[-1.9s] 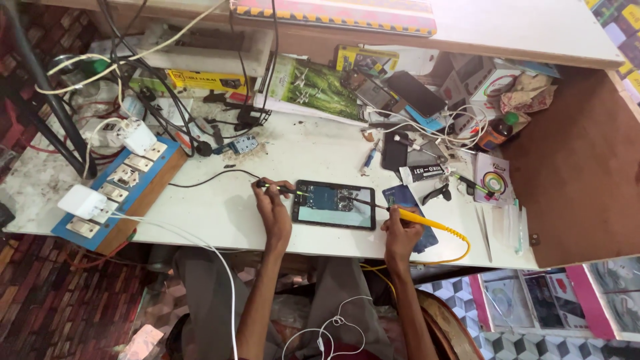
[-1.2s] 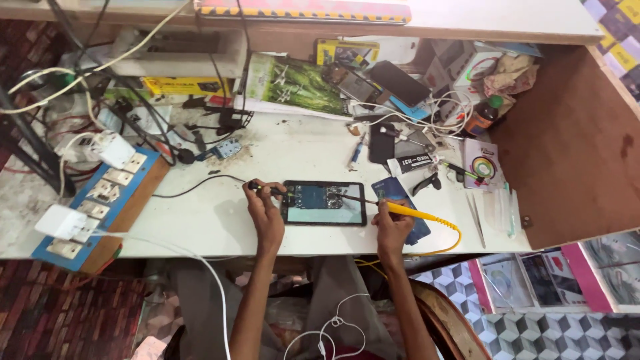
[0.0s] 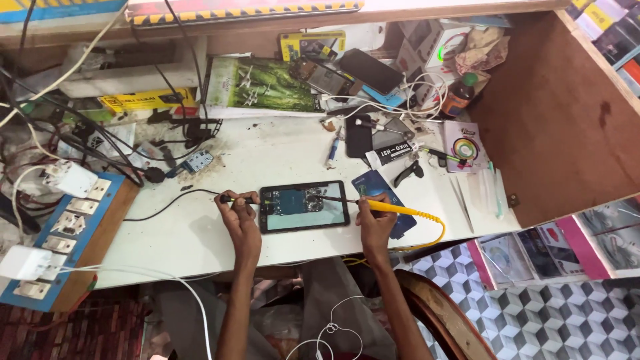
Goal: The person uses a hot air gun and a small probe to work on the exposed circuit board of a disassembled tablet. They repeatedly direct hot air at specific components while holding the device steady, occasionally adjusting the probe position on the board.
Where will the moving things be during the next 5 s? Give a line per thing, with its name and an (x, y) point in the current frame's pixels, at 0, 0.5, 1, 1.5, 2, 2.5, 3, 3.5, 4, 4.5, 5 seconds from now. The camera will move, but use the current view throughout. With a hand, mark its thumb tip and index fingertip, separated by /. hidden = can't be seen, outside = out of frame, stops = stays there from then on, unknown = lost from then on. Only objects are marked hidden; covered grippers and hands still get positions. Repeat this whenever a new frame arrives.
right hand: (361, 197)/(364, 203) (361, 195)/(365, 204) (360, 195)/(364, 203) (360, 194)/(365, 205) (360, 192)/(364, 206) (360, 189)/(363, 205) stops

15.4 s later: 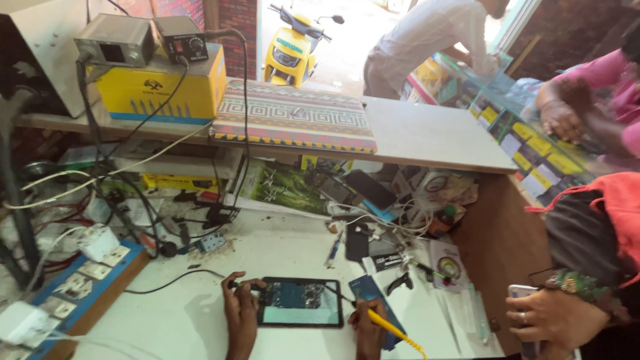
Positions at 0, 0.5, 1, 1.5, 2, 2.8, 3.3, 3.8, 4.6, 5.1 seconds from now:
left hand: (245, 282)/(246, 275) (243, 282)/(246, 275) (242, 281)/(247, 276) (243, 285)/(246, 279) (241, 285)/(245, 280) (240, 294)/(242, 285) (244, 289)/(247, 289) (242, 282)/(246, 280) (231, 281)/(236, 281) (242, 283)/(247, 282)
right hand: (359, 297)/(361, 309) (360, 295)/(360, 305) (361, 297)/(363, 307) (362, 302)/(362, 311) (361, 300)/(361, 312) (362, 304)/(362, 315) (360, 305)/(361, 316) (361, 305)/(361, 316) (361, 307)/(362, 318) (366, 309)/(368, 318)

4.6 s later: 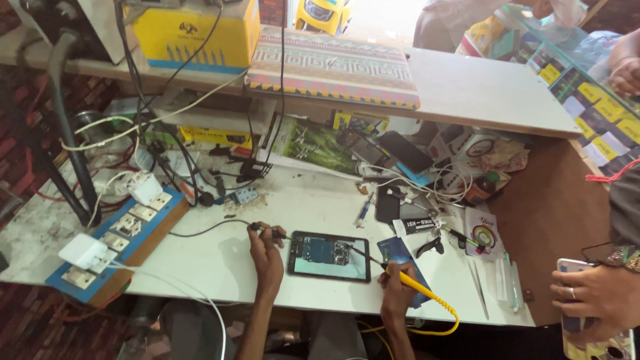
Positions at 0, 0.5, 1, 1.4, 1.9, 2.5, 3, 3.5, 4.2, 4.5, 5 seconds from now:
yellow soldering iron: (402, 277) (407, 280) (405, 280) (403, 281) (402, 279) (396, 251) (400, 255) (395, 257) (395, 257) (406, 257) (401, 256)
small black and green corded probe: (269, 232) (279, 234) stops
left hand: (267, 228)/(272, 228) (277, 230)/(282, 230) (277, 231)/(282, 231) (279, 233)/(283, 232) stops
right hand: (392, 263)/(392, 274) (397, 265)/(398, 274) (395, 264)/(397, 273) (392, 266)/(394, 276) (390, 266)/(392, 277) (389, 252)/(394, 247) (394, 248)/(391, 257) (387, 248)/(384, 258) (386, 246)/(381, 259) (401, 247)/(397, 247) (394, 245)/(389, 250)

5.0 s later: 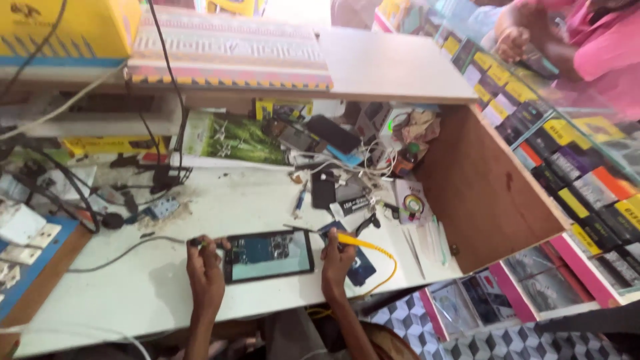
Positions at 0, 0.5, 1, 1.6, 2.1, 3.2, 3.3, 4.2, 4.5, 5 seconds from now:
yellow soldering iron: (342, 237) (341, 237) (347, 236) (346, 239) (341, 233) (299, 186) (299, 186) (293, 190) (301, 191) (292, 191)
right hand: (334, 228)/(330, 234) (334, 231)/(331, 236) (343, 228)/(335, 242) (339, 233)/(334, 242) (332, 228)/(328, 237) (286, 192)/(297, 200) (285, 193)/(298, 204) (279, 204)/(287, 203) (285, 199)/(291, 198) (276, 206)/(283, 204)

